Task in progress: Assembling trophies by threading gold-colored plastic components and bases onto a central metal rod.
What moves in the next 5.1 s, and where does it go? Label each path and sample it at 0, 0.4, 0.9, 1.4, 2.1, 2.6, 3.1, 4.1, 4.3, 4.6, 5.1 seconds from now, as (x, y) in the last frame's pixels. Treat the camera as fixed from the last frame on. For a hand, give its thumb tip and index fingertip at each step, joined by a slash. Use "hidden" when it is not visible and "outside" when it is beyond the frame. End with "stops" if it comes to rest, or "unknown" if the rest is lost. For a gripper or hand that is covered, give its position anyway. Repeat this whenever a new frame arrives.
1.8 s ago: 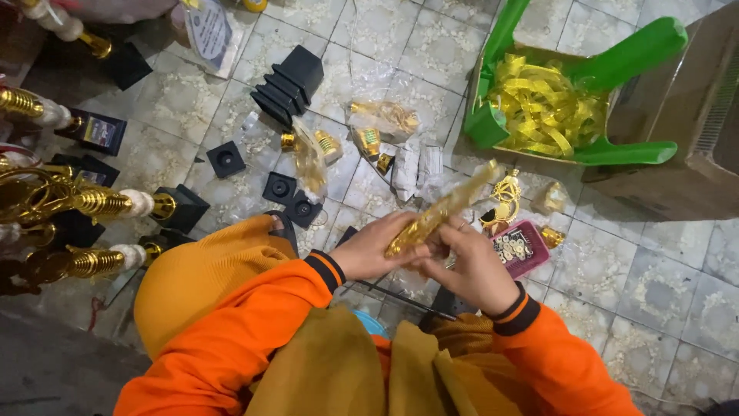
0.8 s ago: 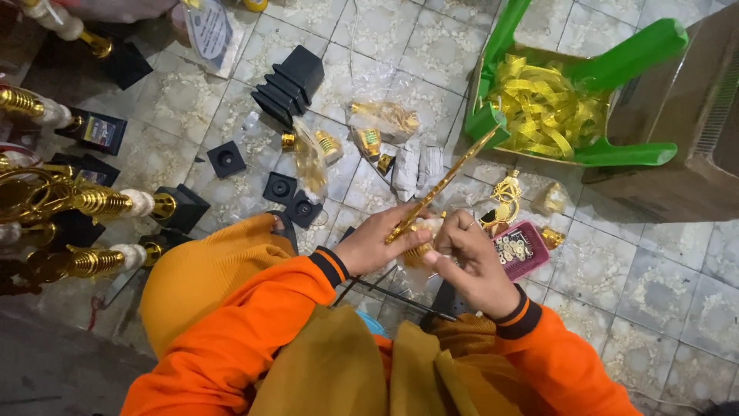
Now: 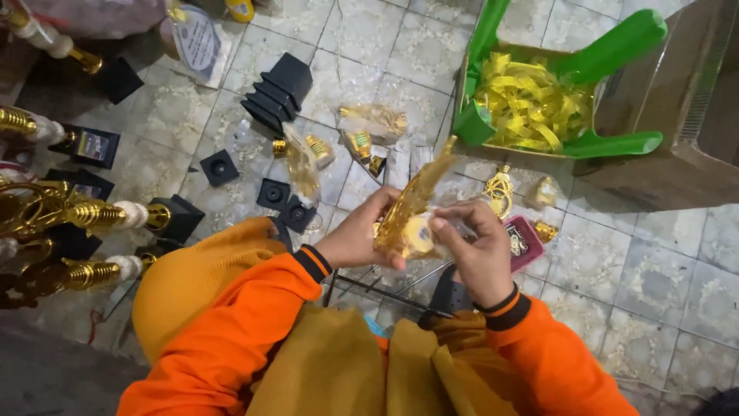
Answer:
gold ornamental trophy topper with metal rod: (409, 206) (398, 213) (404, 235) (403, 196) (380, 160) (385, 185) (357, 158) (453, 276) (467, 286) (451, 264) (368, 179)
gold and green ribbed trophy column piece: (418, 236) (421, 232) hidden hidden (403, 221) (404, 228) (431, 202) (563, 189) (517, 191) (586, 197) (600, 191)
clear plastic wrapper bag: (425, 231) (439, 225) (435, 226) (432, 226) (423, 224) (415, 229) (396, 200) (471, 196) (456, 205) (459, 204) (367, 201)
left hand: (411, 271)/(408, 200) (410, 253)/(403, 206) (403, 252)/(399, 206) (397, 229)/(386, 194) (387, 212)/(379, 204) (384, 210)/(382, 203) (354, 191)/(358, 178) (389, 234)/(428, 218) (405, 249)/(441, 236) (392, 247)/(422, 229) (368, 195)/(364, 171)
right hand: (432, 222)/(437, 213) (439, 233)/(444, 198) (432, 239)/(441, 220) (461, 216)/(454, 211) (450, 220)/(448, 227) (427, 238)/(421, 223) (444, 207)/(444, 200) (581, 205)/(558, 193) (548, 202)/(494, 204) (598, 208)/(582, 201) (616, 208)/(585, 189)

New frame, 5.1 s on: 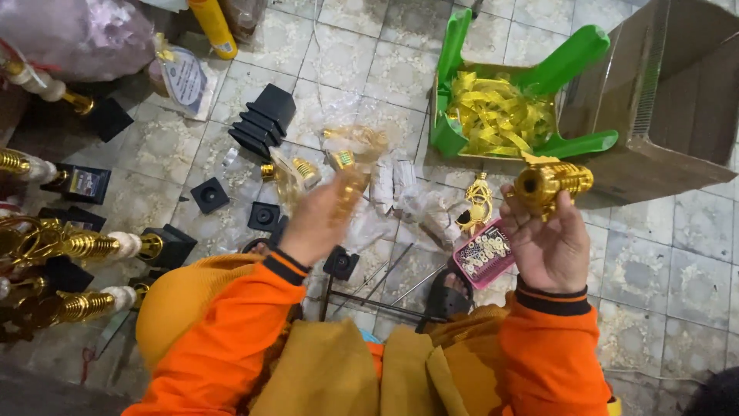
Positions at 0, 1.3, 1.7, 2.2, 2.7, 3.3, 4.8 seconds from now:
gold ornamental trophy topper with metal rod: (348, 191) (139, 182) (141, 181) (140, 181) (206, 186) (224, 188) (251, 196)
gold and green ribbed trophy column piece: (552, 184) (474, 188) (477, 190) (475, 190) (482, 192) (474, 213) (410, 244)
left hand: (348, 205)/(343, 184) (167, 166)/(208, 140) (170, 166)/(212, 141) (170, 166)/(213, 141) (220, 169)/(261, 157) (238, 170)/(276, 163) (261, 185)/(294, 177)
right hand: (566, 196)/(541, 184) (496, 189)/(466, 184) (496, 190)/(467, 185) (491, 193)/(468, 183) (469, 210)/(517, 172) (440, 228)/(531, 200) (393, 263)/(448, 237)

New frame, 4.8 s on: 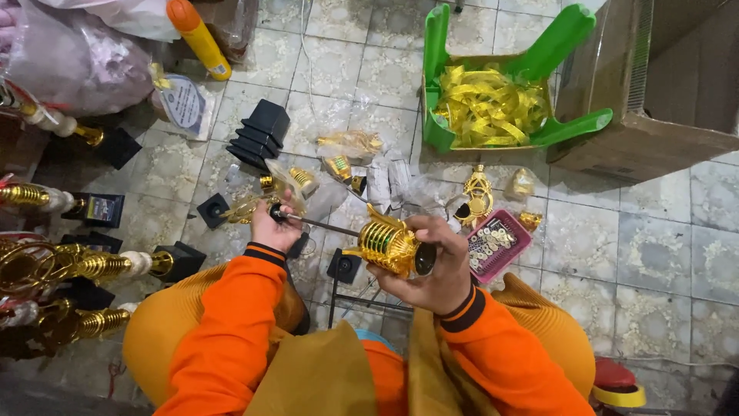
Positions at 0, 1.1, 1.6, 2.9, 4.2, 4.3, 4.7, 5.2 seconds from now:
gold ornamental trophy topper with metal rod: (248, 210) (154, 234) (143, 185) (166, 162) (158, 169) (158, 166) (147, 183) (139, 187)
gold and green ribbed trophy column piece: (390, 245) (258, 190) (224, 170) (236, 169) (239, 173) (238, 170) (237, 182) (235, 180)
white paper wrapping: (400, 179) (400, 179) (400, 179) (397, 195) (425, 232) (425, 234) (423, 232) (412, 236)
left hand: (258, 198)/(288, 188) (218, 182)/(239, 180) (190, 172)/(204, 161) (205, 167)/(213, 162) (207, 172)/(216, 167) (209, 170)/(214, 165) (202, 187)/(212, 180) (204, 183)/(211, 173)
right hand: (376, 266)/(426, 235) (334, 222)/(344, 196) (405, 207)/(417, 182) (400, 210)/(409, 197) (394, 238)/(416, 221) (400, 239)/(407, 227) (392, 232)/(397, 225) (395, 250)/(397, 234)

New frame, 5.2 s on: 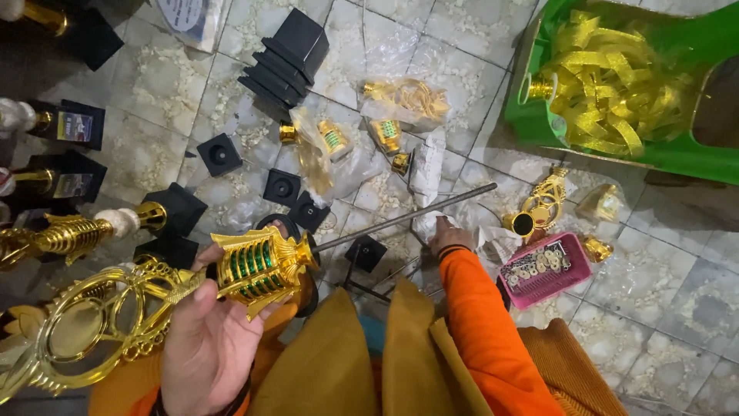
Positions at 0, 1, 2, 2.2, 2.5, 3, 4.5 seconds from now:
gold ornamental trophy topper with metal rod: (98, 321) (101, 337) (106, 355) (118, 335) (125, 328) (150, 341) hidden
gold and green ribbed trophy column piece: (261, 268) (271, 274) (277, 287) (295, 285) (304, 280) (322, 304) (399, 295)
white paper wrapping: (460, 231) (452, 238) (446, 239) (447, 243) (443, 246) (464, 287) (464, 287)
white cylindrical spacer: hidden hidden (429, 236) (431, 240) (429, 245) (486, 246) (418, 292)
left hand: (211, 293)/(223, 246) (227, 295)/(231, 255) (236, 303)/(232, 270) (264, 300)/(254, 258) (273, 293)/(267, 256) (302, 302)/(284, 279) (392, 315)/(381, 262)
right hand: (434, 240)/(441, 218) (418, 257)/(431, 241) (431, 255)/(449, 231) (429, 259)/(448, 235) (427, 256)/(437, 244) (512, 254)/(475, 237) (431, 294)/(427, 264)

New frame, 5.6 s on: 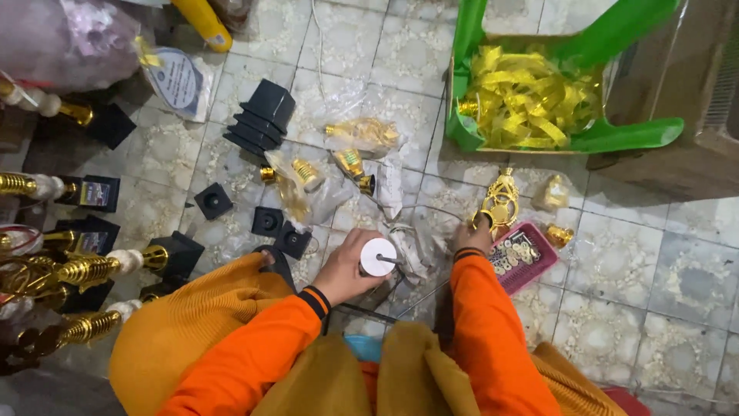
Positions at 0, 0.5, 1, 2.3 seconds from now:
white cylindrical spacer: (378, 257) (374, 247) (376, 244) (307, 257)
gold flared trophy stem piece: (480, 221) (490, 227) (459, 191) (317, 246)
left hand: (388, 275)/(383, 236) (386, 265)/(376, 228) (382, 263)/(380, 225) (324, 275)/(308, 235)
right hand: (461, 225)/(478, 212) (471, 230)/(475, 225) (466, 206)/(468, 195) (379, 249)/(381, 239)

